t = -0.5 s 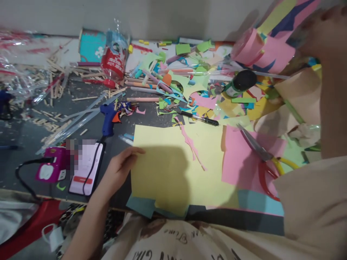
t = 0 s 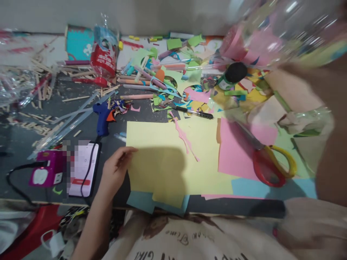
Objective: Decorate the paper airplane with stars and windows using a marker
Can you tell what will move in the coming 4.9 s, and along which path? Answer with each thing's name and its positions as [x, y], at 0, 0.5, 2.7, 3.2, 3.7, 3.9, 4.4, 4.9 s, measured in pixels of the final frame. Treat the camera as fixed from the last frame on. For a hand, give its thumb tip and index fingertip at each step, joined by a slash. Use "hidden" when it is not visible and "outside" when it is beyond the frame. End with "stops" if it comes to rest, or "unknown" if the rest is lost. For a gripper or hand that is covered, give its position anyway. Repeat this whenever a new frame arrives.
large yellow paper sheet: [173, 159] [174, 160] [178, 157] [206, 153] [228, 149] [229, 144] stops
large pink paper sheet: [239, 152] [239, 152] [239, 152] [239, 152] [239, 152] [239, 152] [239, 152] [216, 180]
red and yellow scissors: [260, 149] [260, 149] [262, 150] [286, 154] [269, 153] [263, 152] stops
thin pink paper scrap: [184, 137] [179, 128] hidden hidden hidden hidden hidden hidden
left hand: [132, 152]/[134, 153] [137, 156]/[140, 150] [140, 145]/[138, 134] unknown

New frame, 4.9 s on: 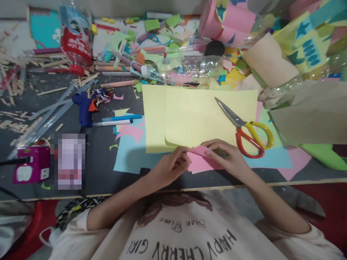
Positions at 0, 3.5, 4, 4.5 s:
large pink paper sheet: [202, 157] hidden [165, 137] [187, 129]
red and yellow scissors: [242, 126] [242, 126] [242, 126] [260, 129]
right hand: [204, 151]/[207, 157] [164, 154]/[161, 164] [230, 111]/[198, 113] [207, 133]/[204, 111]

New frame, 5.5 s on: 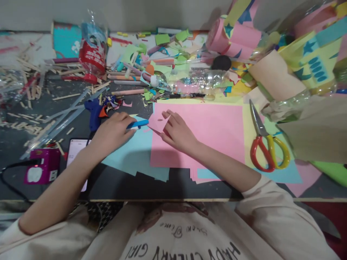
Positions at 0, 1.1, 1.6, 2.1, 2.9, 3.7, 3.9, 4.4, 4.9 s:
blue pen: [138, 124] [129, 88] stops
white marker with dark blue tip: [120, 124] [120, 124] [120, 124] [120, 109] [121, 127] stops
left hand: [133, 129]/[135, 125] [124, 61]/[122, 57] [110, 68]/[110, 67] [118, 121]/[114, 114] [114, 81]/[114, 78] [124, 87]/[118, 86] [125, 77]/[115, 80] [127, 76]/[114, 78] [128, 61]/[123, 57]
right hand: [159, 132]/[158, 125] [157, 142]/[151, 136] stops

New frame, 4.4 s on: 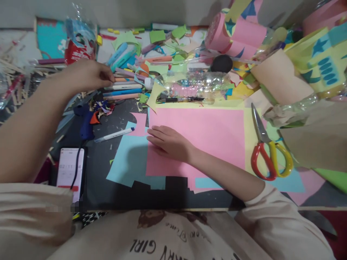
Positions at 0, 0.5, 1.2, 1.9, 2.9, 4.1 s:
large pink paper sheet: [196, 142] [196, 142] [196, 142] [196, 142] [185, 144] [187, 140]
teal pen: [123, 58] [123, 51] [170, 108] [163, 107] stops
left hand: [120, 78]/[107, 79] [121, 62]/[116, 56] [154, 117]/[157, 115] [165, 182]/[172, 167] [151, 159]/[152, 164] [166, 159]/[168, 141]
right hand: [154, 145]/[148, 140] [154, 146]/[147, 141] [152, 146]/[144, 139] [183, 169]/[179, 150] [198, 175]/[185, 166] [190, 153]/[186, 142]

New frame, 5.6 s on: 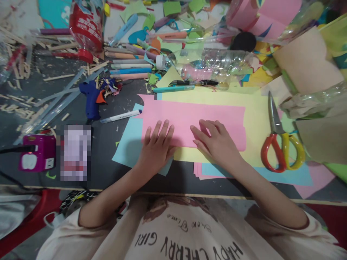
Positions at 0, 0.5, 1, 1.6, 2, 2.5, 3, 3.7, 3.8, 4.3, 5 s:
white marker with dark blue tip: [121, 116] [121, 116] [121, 116] [121, 116] [121, 116] [121, 116] [121, 116] [121, 116] [121, 116] [121, 116] [130, 114]
left hand: [173, 147]/[174, 126] [173, 149]/[173, 126] [173, 149]/[172, 127] [174, 149]/[172, 127] [175, 147]/[178, 130] [174, 147]/[178, 129] [177, 151]/[179, 129] [166, 162]/[167, 146] [156, 162]/[158, 144] [144, 162]/[146, 142] [123, 124]/[122, 115]
right hand: [194, 140]/[188, 128] [193, 139]/[188, 128] [194, 138]/[189, 129] [193, 139]/[190, 129] [183, 156]/[179, 143] [211, 158]/[203, 150] [214, 161]/[208, 149] [209, 162]/[201, 149] [221, 164]/[213, 151] [247, 163]/[236, 154] [239, 145]/[241, 146]

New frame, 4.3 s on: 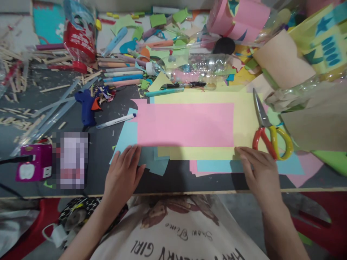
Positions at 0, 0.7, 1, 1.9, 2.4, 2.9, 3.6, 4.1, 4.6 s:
large pink paper sheet: [185, 125] [186, 125] [185, 126] [185, 126] [191, 148] [190, 125] [204, 106] [200, 97] [191, 103]
white marker with dark blue tip: [117, 121] [125, 119] [132, 120] [140, 29] hidden hidden hidden hidden hidden
left hand: [141, 164]/[142, 144] [119, 129]/[118, 120] [125, 119]/[124, 121] unknown
right hand: [240, 157]/[230, 150] [231, 141]/[234, 142] [230, 140]/[231, 146] [227, 144]/[232, 147] [217, 195]/[216, 197] [222, 140]/[207, 133] [218, 103]/[191, 111] [209, 114]/[198, 117] unknown

